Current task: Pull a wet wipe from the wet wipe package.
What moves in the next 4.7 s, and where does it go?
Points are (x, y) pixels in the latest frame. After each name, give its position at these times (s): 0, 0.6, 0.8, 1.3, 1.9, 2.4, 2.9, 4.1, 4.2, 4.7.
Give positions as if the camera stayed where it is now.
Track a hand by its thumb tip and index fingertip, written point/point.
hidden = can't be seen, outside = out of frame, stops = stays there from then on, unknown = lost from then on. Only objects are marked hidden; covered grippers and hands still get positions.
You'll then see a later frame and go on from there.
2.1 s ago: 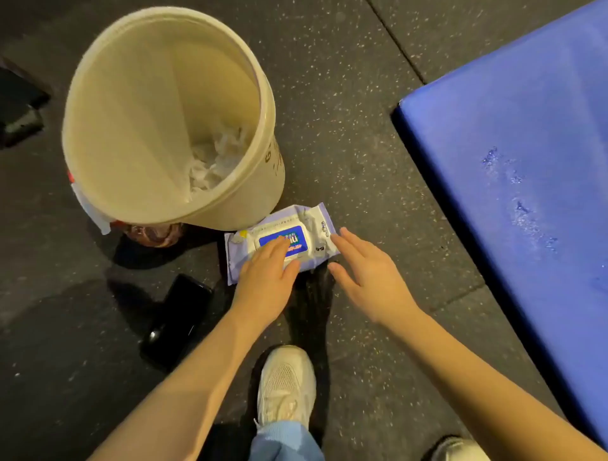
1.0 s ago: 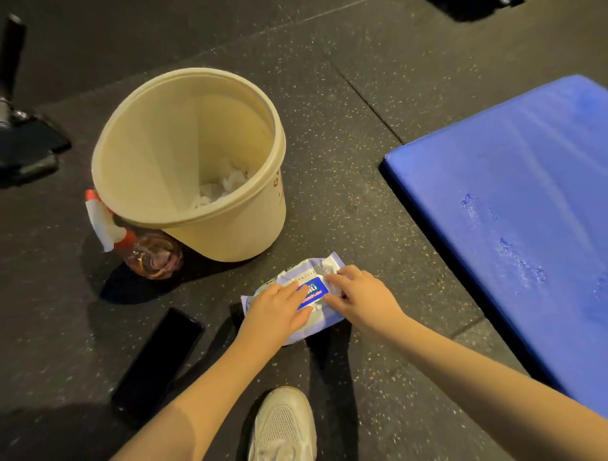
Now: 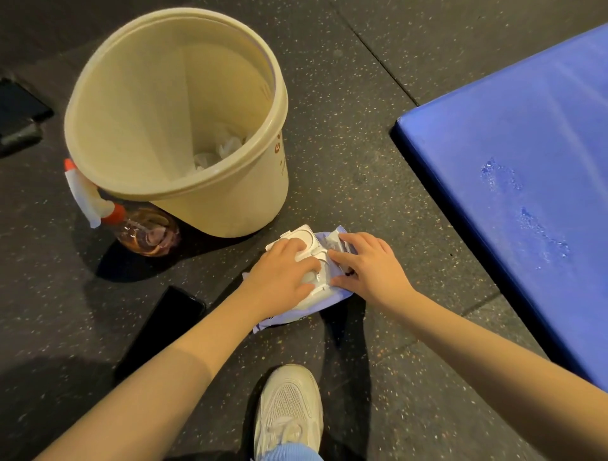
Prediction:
white wet wipe: hidden hidden hidden hidden (300, 260) (301, 269) (317, 254) (324, 256) (335, 252) (368, 250)
left hand: (311, 279)/(321, 262) (303, 282)/(283, 280) (296, 285)/(296, 271) (294, 285)/(293, 271) (295, 283)/(294, 270) (295, 282)/(293, 269) (291, 274)/(297, 267) (308, 270)/(287, 226) (310, 270)/(288, 219) (324, 312)/(312, 297)
right hand: (335, 290)/(335, 261) (334, 288)/(336, 261) (319, 282)/(321, 273) (303, 272)/(311, 276) (312, 255)/(313, 265) (318, 267)/(316, 270) (338, 227)/(329, 223) (332, 263)/(346, 255) (350, 253)/(361, 257) (386, 247)/(385, 243)

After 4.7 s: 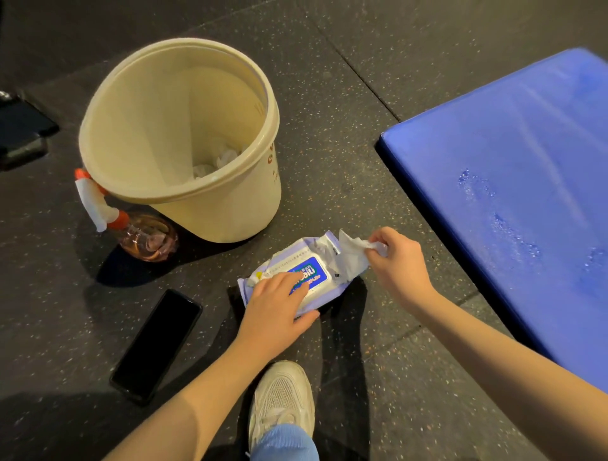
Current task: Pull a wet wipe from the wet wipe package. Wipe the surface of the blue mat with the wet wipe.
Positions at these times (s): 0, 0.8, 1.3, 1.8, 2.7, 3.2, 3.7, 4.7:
lavender wet wipe package: (302, 276) (324, 287) stops
white wet wipe: (355, 252) (569, 343) outside (584, 369) outside outside outside outside
blue padded gym mat: (474, 188) (474, 188) (474, 188) (474, 188) (474, 188) outside hidden outside
left hand: (315, 310)/(304, 297) (483, 306)/(488, 274) (535, 339)/(547, 310) (521, 341)/(558, 307) (517, 302)/(546, 286) (524, 373)/(594, 343) outside (497, 342)/(482, 297)
right hand: (372, 249)/(370, 246) (604, 346)/(600, 340) outside (547, 398)/(584, 378) outside outside outside outside

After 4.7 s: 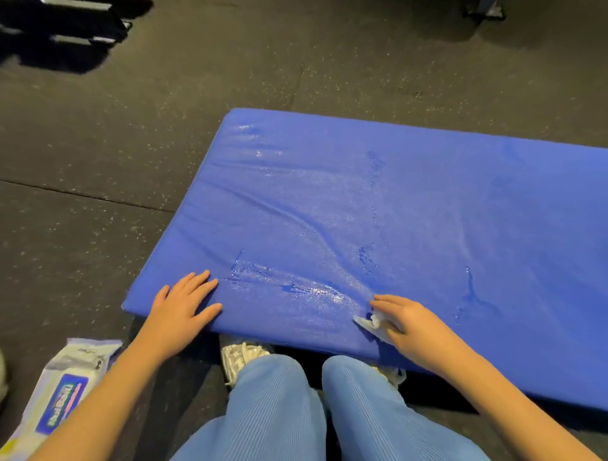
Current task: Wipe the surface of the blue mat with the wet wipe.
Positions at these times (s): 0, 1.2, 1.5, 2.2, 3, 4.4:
white wet wipe: (373, 325) (339, 312) (322, 318) (287, 339) (279, 317) (261, 294)
blue padded gym mat: (418, 247) (434, 247) (372, 242) stops
left hand: (224, 304)/(215, 278) (252, 297)/(232, 285) (245, 300)/(231, 284) (234, 303)/(230, 285) (217, 307)/(225, 293) (224, 302)/(226, 287)
right hand: (385, 319)/(378, 312) (344, 312)/(337, 301) (328, 332)/(325, 326) (289, 343)/(297, 346) (286, 322)/(290, 323) (265, 305)/(273, 303)

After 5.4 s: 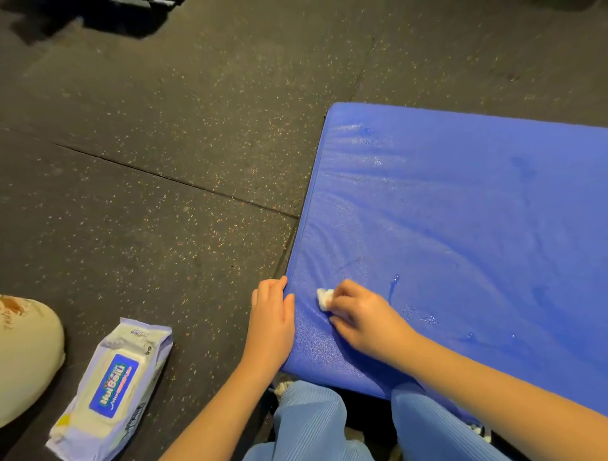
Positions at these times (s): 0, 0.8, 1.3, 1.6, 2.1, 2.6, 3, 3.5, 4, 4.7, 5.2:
white wet wipe: (325, 299) (291, 293) (311, 259) (326, 269) (351, 245) (304, 248) (293, 246) (318, 231) (335, 259) (345, 269) (346, 228)
blue padded gym mat: (465, 257) (465, 257) (465, 257) (465, 257) (465, 257) (465, 257) (465, 257) (465, 257) (465, 257) (465, 257) (448, 246)
left hand: (288, 293)/(285, 277) (274, 286)/(285, 280) (271, 279)/(285, 275) (291, 274)/(294, 266) (296, 274)/(295, 258) (300, 273)/(295, 256) (299, 274)/(294, 257) (297, 272)/(294, 258) (306, 262)/(297, 244) (311, 263)/(301, 240) (314, 207)/(306, 203)
right hand: (333, 317)/(330, 316) (298, 300)/(297, 306) (317, 268)/(321, 268) (331, 276)/(335, 277) (349, 244)/(359, 256) (312, 259)/(310, 257) (299, 251)/(300, 255) (325, 233)/(333, 236) (342, 279)/(348, 282) (349, 275)/(362, 276) (357, 236)/(360, 232)

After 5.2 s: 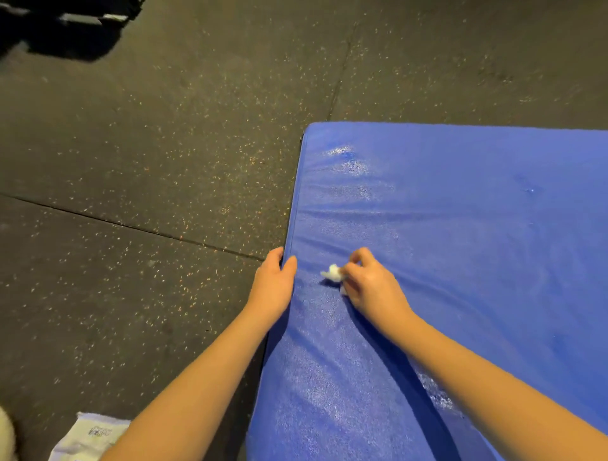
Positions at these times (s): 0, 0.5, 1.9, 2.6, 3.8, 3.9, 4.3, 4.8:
white wet wipe: (333, 276) (325, 242) (305, 240) (344, 257) (306, 198) (308, 194) (323, 176) (305, 176)
blue padded gym mat: (451, 290) (453, 262) (450, 261) (460, 270) (446, 249) (445, 249) (442, 252) (441, 253)
left hand: (294, 256)/(286, 247) (293, 221)/(285, 231) (298, 207)/(303, 214) (295, 208)/(302, 209) (294, 211)/(305, 205) stops
right hand: (346, 284)/(350, 280) (332, 248)/(330, 244) (319, 244)/(328, 252) (359, 261)/(363, 268) (316, 196)/(308, 199) (317, 189)/(310, 197) (329, 181)/(322, 182) (317, 182)/(308, 182)

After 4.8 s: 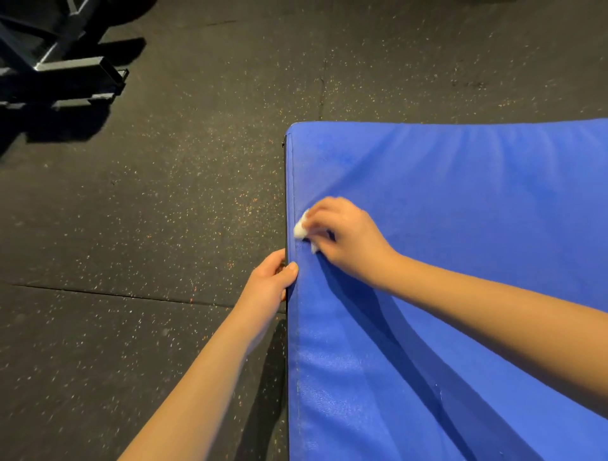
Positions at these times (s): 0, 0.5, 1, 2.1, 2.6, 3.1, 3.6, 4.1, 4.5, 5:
white wet wipe: (302, 229) (330, 264) (365, 216) (313, 163) (331, 192) (364, 194) (337, 167) (340, 123) (312, 108) (320, 109)
blue padded gym mat: (453, 285) (456, 284) (464, 275) (452, 267) (463, 255) (475, 249) (470, 257) (462, 261) (463, 255) (464, 255)
left hand: (296, 265)/(308, 256) (297, 257)/(309, 259) (312, 225)/(305, 235) (312, 232)/(315, 225) (315, 221)/(312, 218) (320, 190)/(323, 185) (325, 201)/(321, 197) (322, 205)/(321, 201) (322, 214)/(321, 213) (322, 215)/(326, 214)
right hand: (314, 233)/(305, 235) (339, 272)/(333, 271) (372, 220)/(370, 223) (328, 163)/(318, 167) (343, 200)/(330, 195) (371, 196)/(372, 200) (345, 166)/(341, 167) (350, 123)/(349, 128) (320, 106)/(322, 114) (334, 110)/(324, 112)

